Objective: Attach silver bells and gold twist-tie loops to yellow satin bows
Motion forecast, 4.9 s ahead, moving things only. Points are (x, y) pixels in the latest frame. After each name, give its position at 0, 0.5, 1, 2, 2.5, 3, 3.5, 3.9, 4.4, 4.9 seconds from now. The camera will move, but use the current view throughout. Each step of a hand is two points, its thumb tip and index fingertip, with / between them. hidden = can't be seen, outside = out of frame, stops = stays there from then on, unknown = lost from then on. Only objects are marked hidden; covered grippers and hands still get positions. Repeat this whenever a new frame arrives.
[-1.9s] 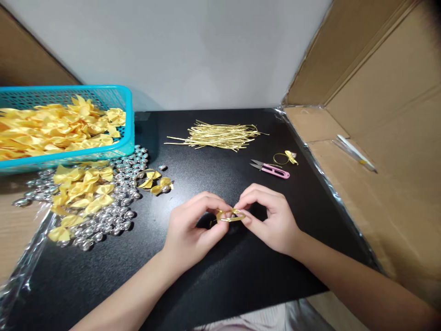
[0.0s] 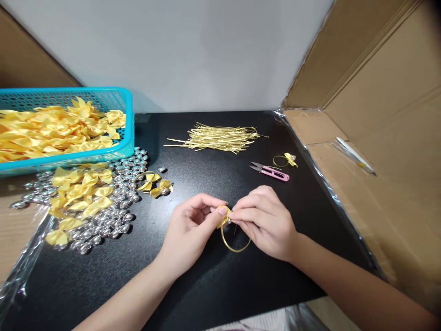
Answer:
yellow satin bow with silver bell and gold loop: (227, 217) (232, 213) (229, 214) (227, 213) (229, 213) (229, 213) (229, 209) (231, 213) (229, 213) (219, 207)
left hand: (229, 210)/(225, 211) (225, 212)/(227, 213) (237, 221)/(230, 212) (239, 217)/(226, 213) (227, 215)/(222, 210) (231, 210)/(227, 219) (231, 209)/(230, 227) (230, 214)/(231, 226) (226, 216)/(223, 225) (216, 208)/(215, 218)
right hand: (234, 218)/(229, 222) (240, 214)/(230, 210) (241, 213)/(234, 216) (241, 213)/(233, 218) (238, 212)/(236, 216) (237, 210)/(235, 210) (242, 210)/(240, 211) (242, 208)/(234, 211) (244, 213)/(246, 225) (240, 214)/(234, 209)

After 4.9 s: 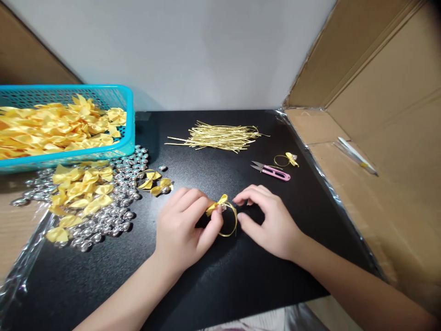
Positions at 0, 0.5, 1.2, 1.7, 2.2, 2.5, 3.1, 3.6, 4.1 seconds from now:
yellow satin bow with silver bell and gold loop: (220, 206) (212, 204) (224, 208) (221, 204) (218, 202) (222, 202) (233, 217) (235, 217) (237, 218)
left hand: (217, 207)/(215, 217) (211, 202)/(209, 217) (222, 211)/(220, 222) (219, 207)/(216, 219) (217, 205)/(216, 216) (217, 207)/(220, 212) (223, 221)/(226, 223) (226, 222)/(228, 227) (230, 219)/(233, 231)
right hand: (240, 214)/(235, 208) (249, 199)/(251, 211) (234, 215)/(231, 220) (243, 207)/(240, 199) (231, 249)/(233, 253) (238, 218)/(238, 209) (239, 229)/(242, 228) (241, 226)/(239, 238) (255, 222)/(248, 231)

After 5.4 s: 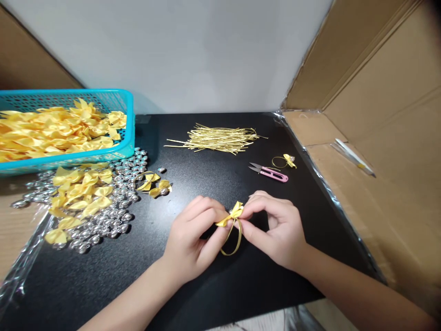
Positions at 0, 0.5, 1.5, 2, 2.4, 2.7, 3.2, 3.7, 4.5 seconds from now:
left hand: (225, 222)/(230, 230) (224, 224)/(226, 198) (235, 221)/(234, 233) (231, 220)/(231, 234) (234, 221)/(232, 234) (238, 225)/(235, 237) (229, 221)/(228, 234) (230, 220)/(230, 232) (231, 215)/(230, 231)
right hand: (239, 219)/(241, 226) (242, 217)/(241, 226) (240, 210)/(241, 211) (245, 208)/(241, 216) (243, 210)/(242, 215) (242, 214)/(239, 218) (243, 205)/(238, 212) (241, 208)/(236, 214) (240, 210)/(237, 214)

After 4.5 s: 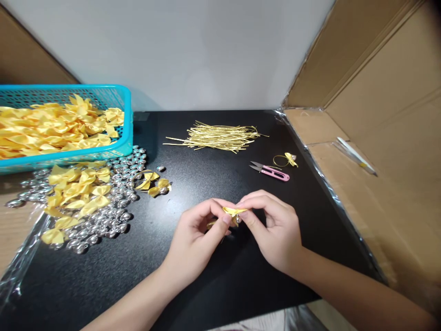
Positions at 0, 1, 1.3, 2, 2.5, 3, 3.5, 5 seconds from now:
right hand: (241, 210)/(238, 214) (241, 210)/(240, 218) (240, 213)/(241, 221) (238, 219)/(243, 223) (239, 212)/(237, 220) (238, 209)/(240, 219) (238, 209)/(237, 217) (236, 216)/(230, 211)

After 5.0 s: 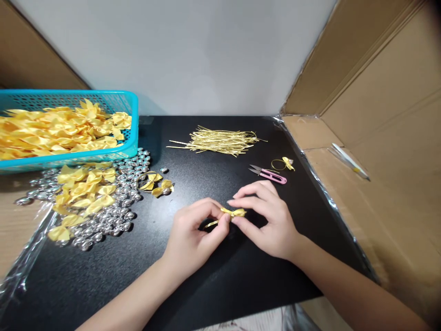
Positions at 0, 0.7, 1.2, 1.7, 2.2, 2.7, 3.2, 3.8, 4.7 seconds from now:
left hand: (228, 216)/(225, 229) (226, 213)/(224, 226) (227, 215)/(225, 226) (224, 212)/(222, 224) (226, 214)/(224, 225) (226, 214)/(223, 224) (225, 215)/(223, 224) (226, 213)/(227, 219) (233, 215)/(235, 213)
right hand: (236, 215)/(231, 210) (245, 204)/(245, 212) (235, 213)/(229, 216) (239, 206)/(238, 214) (235, 209)/(235, 216) (236, 208)/(237, 219) (237, 208)/(239, 218) (239, 206)/(240, 216) (238, 205)/(237, 211)

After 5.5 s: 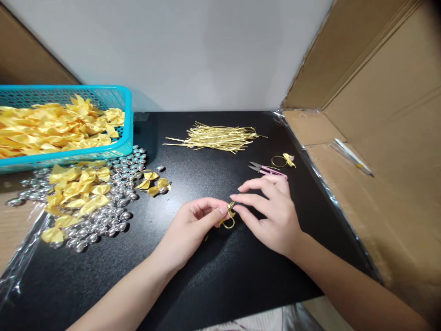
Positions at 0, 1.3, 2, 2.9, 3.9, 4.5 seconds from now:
yellow satin bow with silver bell and gold loop: (229, 212) (225, 213) (224, 214) (223, 219) (221, 224) (223, 225)
left hand: (229, 208)/(231, 215) (226, 205)/(226, 210) (223, 211)/(223, 211) (226, 212)/(226, 213) (224, 218)/(230, 224) (225, 217)/(233, 225)
right hand: (240, 201)/(233, 203) (231, 213)/(233, 220) (227, 214)/(231, 223) (228, 215)/(231, 225) (229, 221)/(235, 230) (230, 221)/(236, 230)

